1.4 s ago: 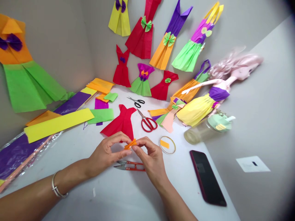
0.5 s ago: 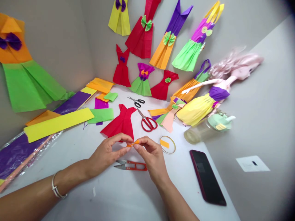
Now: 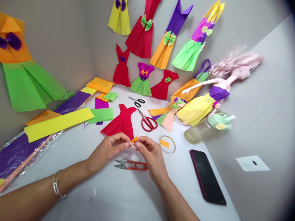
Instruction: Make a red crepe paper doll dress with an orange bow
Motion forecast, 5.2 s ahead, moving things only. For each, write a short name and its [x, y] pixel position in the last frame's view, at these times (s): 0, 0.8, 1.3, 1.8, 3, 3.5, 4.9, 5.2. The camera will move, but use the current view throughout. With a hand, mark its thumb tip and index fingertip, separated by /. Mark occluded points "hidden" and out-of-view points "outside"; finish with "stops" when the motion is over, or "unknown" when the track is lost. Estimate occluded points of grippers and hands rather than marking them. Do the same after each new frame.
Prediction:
small pleated orange paper strip: [134, 141] [135, 143] [130, 146] [130, 147] [131, 146] [129, 146] [130, 149] [132, 147]
left hand: [132, 143]/[130, 146] [131, 146]/[132, 148] [130, 149]/[130, 151] [131, 149]/[129, 153] [131, 145]/[129, 147] [132, 147]/[130, 149] [130, 149]/[129, 152] [131, 146]/[131, 149]
right hand: [136, 142]/[134, 143] [133, 146]/[133, 146] [137, 150]/[127, 146] [135, 150]/[126, 149] [133, 152]/[131, 148] [135, 148]/[134, 152] [134, 152]/[129, 153] [136, 150]/[131, 151]

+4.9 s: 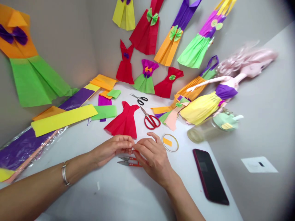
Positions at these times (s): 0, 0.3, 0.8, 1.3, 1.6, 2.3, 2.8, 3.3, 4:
small pleated orange paper strip: [133, 146] [136, 144] [134, 144] [130, 145] [131, 141] [133, 138] stops
left hand: [134, 146]/[132, 149] [135, 144]/[135, 146] [135, 145]/[132, 145] [135, 148]/[132, 148] [135, 141]/[132, 145] [133, 142]/[131, 142] stops

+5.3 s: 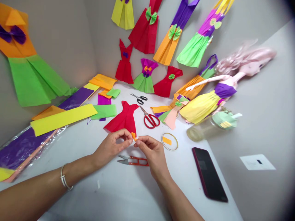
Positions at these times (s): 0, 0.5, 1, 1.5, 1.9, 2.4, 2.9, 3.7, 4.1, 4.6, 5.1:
small pleated orange paper strip: [134, 136] [131, 140] [133, 143] [132, 144] [131, 145] [131, 145] [133, 144] [135, 142] [136, 141] [136, 144] [136, 145]
right hand: [137, 141]/[136, 141] [135, 144]/[135, 145] [134, 145]/[134, 147] [133, 145]/[132, 148] [134, 145]/[132, 149] [136, 144]/[135, 149] [137, 143]/[135, 148] [133, 146]/[133, 148] [137, 144]/[133, 146] [145, 136]/[140, 138] [139, 145]/[135, 145]

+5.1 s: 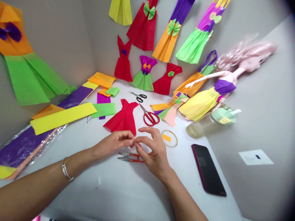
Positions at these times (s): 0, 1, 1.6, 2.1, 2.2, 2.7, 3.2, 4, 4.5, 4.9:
small pleated orange paper strip: [135, 142] [135, 140] [134, 134] [135, 137] [137, 137] [131, 142] [126, 133] [128, 137] [130, 137] [132, 138]
orange-handled thread snips: [133, 158] [133, 158] [133, 158] [133, 158] [133, 158] [133, 158] [131, 159] [141, 136] [138, 138] [138, 140]
left hand: [135, 142]/[134, 145] [133, 140]/[132, 143] [133, 135]/[131, 139] [132, 131]/[132, 139] [134, 137]/[132, 140] [136, 139]/[132, 141] [129, 129]/[127, 131] [131, 133]/[129, 136] [131, 136]/[130, 136] [132, 137]/[131, 137]
right hand: [139, 142]/[135, 142] [136, 141]/[132, 137] [141, 135]/[140, 130] [142, 134]/[141, 137] [141, 134]/[141, 137] [137, 136]/[136, 141] [140, 162]/[135, 160] [143, 137]/[141, 149] [139, 138]/[142, 150] [138, 141]/[135, 147]

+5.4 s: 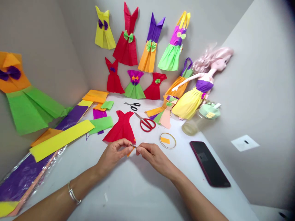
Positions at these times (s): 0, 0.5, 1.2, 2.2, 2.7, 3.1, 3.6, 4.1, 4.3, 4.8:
small pleated orange paper strip: [130, 151] [132, 151] [134, 146] [131, 143] [132, 144] [132, 149] [126, 149] [129, 146] [128, 147] [128, 148]
orange-handled thread snips: [138, 148] [140, 149] [143, 144] [143, 141] [137, 146] [136, 146] [137, 145] [136, 146] stops
left hand: [133, 147]/[131, 148] [133, 146]/[133, 148] [132, 143]/[132, 146] [131, 142]/[130, 145] [130, 142]/[130, 144] [131, 144]/[130, 145] [129, 142]/[128, 143] [132, 145]/[130, 144] [132, 146]/[131, 146] [134, 147]/[131, 147]
right hand: [137, 147]/[138, 157] [127, 158]/[131, 154] [135, 147]/[136, 153] [143, 138]/[138, 150] [136, 144]/[134, 156] [136, 145]/[139, 158] [137, 145]/[140, 156] [136, 146]/[139, 156] stops

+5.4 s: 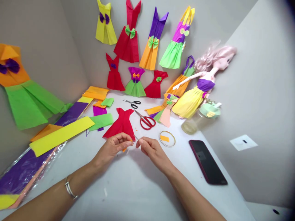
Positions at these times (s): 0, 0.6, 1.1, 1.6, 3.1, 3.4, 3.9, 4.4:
small pleated orange paper strip: [127, 147] [128, 150] [134, 143] [133, 138] [122, 125] [124, 127] [123, 126] [106, 112]
orange-handled thread snips: [140, 142] [142, 141] [148, 135] [148, 133] [137, 174] stops
left hand: [133, 142]/[131, 142] [132, 145]/[132, 145] [131, 140]/[132, 144] [131, 141]/[129, 143] [120, 130]/[119, 130] [123, 132]/[121, 133] [121, 131]/[120, 131] [104, 118]/[103, 118]
right hand: [140, 139]/[138, 150] [131, 149]/[132, 148] [138, 142]/[139, 142] [144, 136]/[142, 141] [153, 146]/[150, 148] [137, 146]/[135, 148] [158, 154]/[154, 157] [143, 146]/[139, 147]

